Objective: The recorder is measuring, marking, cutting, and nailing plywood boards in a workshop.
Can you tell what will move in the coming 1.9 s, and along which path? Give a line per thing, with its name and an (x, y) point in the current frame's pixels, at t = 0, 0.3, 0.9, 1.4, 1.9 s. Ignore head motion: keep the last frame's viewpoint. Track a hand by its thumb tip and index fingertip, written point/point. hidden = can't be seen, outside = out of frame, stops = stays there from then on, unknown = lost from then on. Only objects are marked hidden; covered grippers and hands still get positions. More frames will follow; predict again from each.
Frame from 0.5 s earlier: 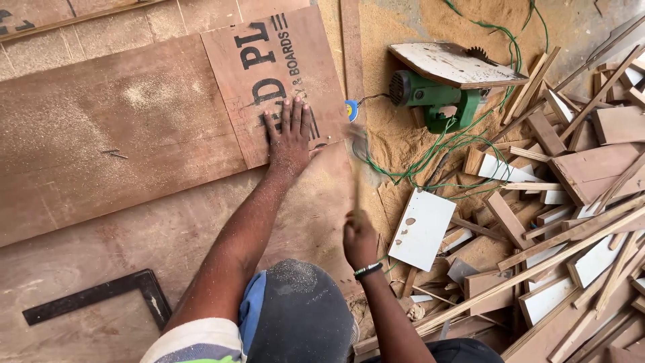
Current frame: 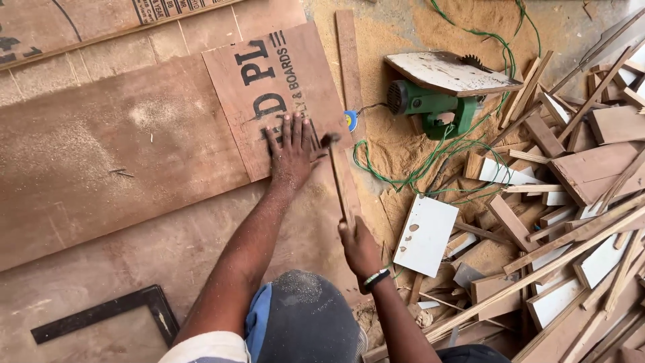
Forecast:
wooden-handled hammer: (342, 190) (347, 185) (356, 187) (355, 208) (348, 95)
left hand: (318, 145)/(303, 107) (323, 153)/(306, 112) (321, 151)/(301, 111) (229, 61)/(194, 30) (231, 65)/(200, 40)
right hand: (345, 216)/(343, 217) (358, 225)/(356, 225) (360, 227)/(352, 239) (355, 230)/(348, 229) (355, 106)/(347, 115)

